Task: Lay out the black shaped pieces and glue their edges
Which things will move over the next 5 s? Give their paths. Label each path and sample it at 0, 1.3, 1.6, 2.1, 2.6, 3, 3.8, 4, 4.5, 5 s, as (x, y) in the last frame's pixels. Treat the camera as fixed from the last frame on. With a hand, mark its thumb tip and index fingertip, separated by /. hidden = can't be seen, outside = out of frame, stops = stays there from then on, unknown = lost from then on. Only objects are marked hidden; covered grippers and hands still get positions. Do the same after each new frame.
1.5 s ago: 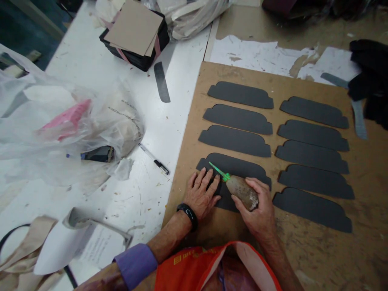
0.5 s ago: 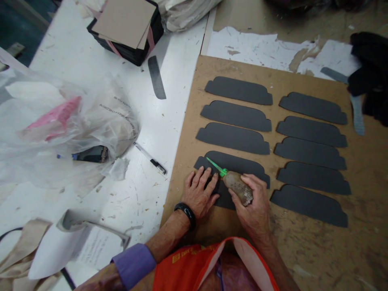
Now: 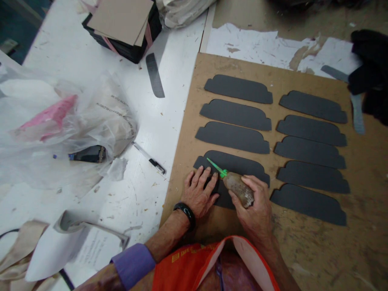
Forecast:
glue bottle with green nozzle: (238, 188) (261, 192) (273, 197) (288, 204) (295, 210) (294, 217) (289, 230) (278, 230) (244, 228) (236, 225)
left hand: (218, 194)/(217, 175) (216, 191)/(217, 174) (216, 190)/(216, 174) (216, 189)/(219, 172) (214, 188)/(218, 172) (215, 189)/(217, 174) (219, 193)/(220, 176) (208, 190)/(213, 182) (205, 220)/(211, 207) (205, 220)/(210, 207)
right hand: (233, 190)/(241, 179) (257, 194)/(268, 183) (268, 198)/(280, 189) (282, 206)/(297, 198) (287, 210)/(304, 204) (288, 217)/(302, 210) (303, 239)/(294, 222) (285, 242)/(283, 221) (239, 234)/(248, 219) (232, 229)/(239, 217)

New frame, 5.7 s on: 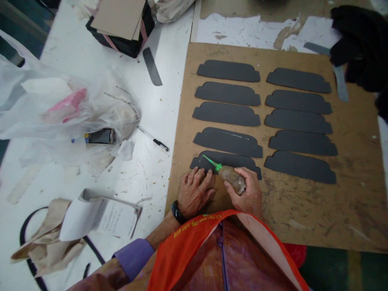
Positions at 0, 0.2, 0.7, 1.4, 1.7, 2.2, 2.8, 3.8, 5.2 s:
glue bottle with green nozzle: (232, 178) (234, 178) (252, 183) (273, 190) (278, 193) (283, 199) (283, 206) (276, 154) (275, 150)
black shaped piece: (226, 162) (226, 162) (226, 162) (226, 162) (226, 162) (226, 162) (226, 162) (226, 158) (225, 174)
left hand: (212, 190)/(212, 172) (212, 189)/(212, 172) (212, 187)/(212, 171) (212, 186)/(212, 170) (212, 186)/(212, 169) (213, 186)/(212, 169) (214, 187)/(213, 169) (208, 151)/(209, 146) (214, 153)/(215, 152)
right hand: (229, 182)/(234, 170) (232, 182)/(238, 170) (249, 186)/(257, 176) (268, 192)/(279, 184) (272, 194)/(285, 187) (276, 200)/(289, 194) (277, 208)/(290, 201) (271, 158)/(280, 148) (272, 152)/(279, 144)

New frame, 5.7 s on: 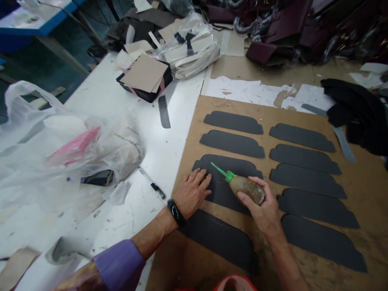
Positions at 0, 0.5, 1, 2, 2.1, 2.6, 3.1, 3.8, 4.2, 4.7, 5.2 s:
glue bottle with green nozzle: (245, 188) (233, 183) (233, 178) (262, 189) (266, 190) (281, 198) (286, 205) (289, 208) (293, 207) (294, 204) (304, 188)
left hand: (209, 190)/(211, 176) (209, 192)/(210, 177) (210, 189)/(211, 173) (210, 183)/(213, 170) (209, 183)/(212, 170) (212, 177)/(215, 166) (216, 176)/(218, 166) (216, 176)/(218, 166) (213, 173)/(217, 166) (212, 174)/(217, 166) (216, 174)/(219, 173)
right hand: (240, 192)/(249, 180) (229, 187)/(235, 175) (229, 182)/(235, 171) (257, 191)/(267, 182) (262, 192)/(271, 185) (274, 198)/(286, 192) (278, 204)/(290, 199) (282, 207)/(293, 203) (291, 207)/(298, 203) (295, 204)/(299, 198) (316, 186)/(303, 180)

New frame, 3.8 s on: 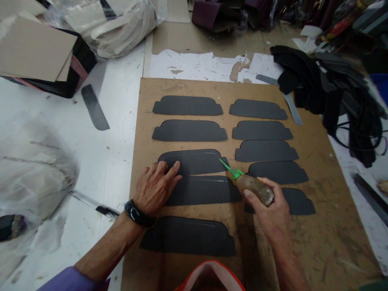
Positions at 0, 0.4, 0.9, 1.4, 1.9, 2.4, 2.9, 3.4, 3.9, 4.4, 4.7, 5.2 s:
glue bottle with green nozzle: (253, 188) (256, 187) (256, 185) (261, 168) (202, 143) (194, 143) (193, 141) (207, 140) (226, 140) (239, 143) (243, 145) (246, 152)
left hand: (178, 176)/(179, 164) (174, 174)/(178, 163) (173, 175)/(178, 164) (175, 175)/(181, 172) (173, 166)/(171, 150) (173, 166)/(170, 150) (173, 164)/(170, 147) (175, 162)/(172, 145) stops
right hand: (247, 190)/(257, 181) (253, 189)/(260, 180) (256, 186)/(261, 176) (270, 165)/(260, 158) (197, 148)/(205, 136) (189, 149)/(196, 136) (188, 147)/(195, 134) (202, 144)/(209, 133) (220, 145)/(228, 135) (233, 146)/(242, 138) (237, 148)/(246, 140) (240, 154)/(250, 146)

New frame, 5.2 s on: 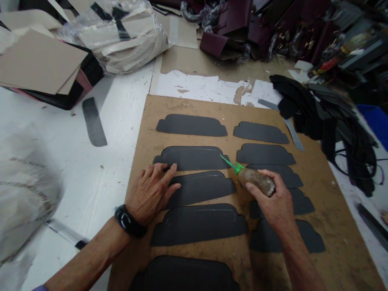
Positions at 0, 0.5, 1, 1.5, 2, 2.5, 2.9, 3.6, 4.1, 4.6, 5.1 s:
glue bottle with green nozzle: (255, 180) (250, 171) (260, 171) (244, 149) (201, 135) (196, 134) (195, 133) (203, 130) (219, 131) (231, 131) (239, 133)
left hand: (176, 183)/(176, 166) (176, 181)/(177, 167) (174, 174)/(175, 168) (175, 151)/(174, 147) (175, 159)/(172, 143) (175, 159)/(172, 143) (176, 156)/(172, 140) (176, 155)/(173, 140) (174, 153)/(173, 140) stops
right hand: (249, 182)/(258, 174) (248, 171)/(253, 165) (268, 171)/(264, 167) (247, 146)/(245, 144) (196, 138)/(202, 129) (191, 138)/(197, 129) (191, 137)/(196, 127) (198, 134)/(205, 126) (214, 133)/(220, 127) (226, 135)/(233, 128) (235, 136)/(241, 129)

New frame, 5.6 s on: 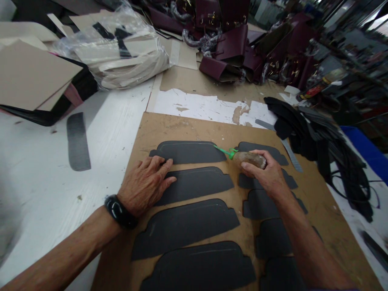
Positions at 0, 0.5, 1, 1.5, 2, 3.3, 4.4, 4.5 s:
glue bottle with green nozzle: (249, 161) (251, 167) (249, 172) (305, 224) outside outside outside outside
left hand: (173, 177)/(172, 162) (173, 177)/(172, 163) (174, 178)/(172, 163) (171, 164)/(172, 162) outside outside outside outside
right hand: (243, 164)/(249, 155) (246, 170)/(252, 162) (248, 175)/(251, 165) (323, 227)/(301, 205) outside outside outside outside

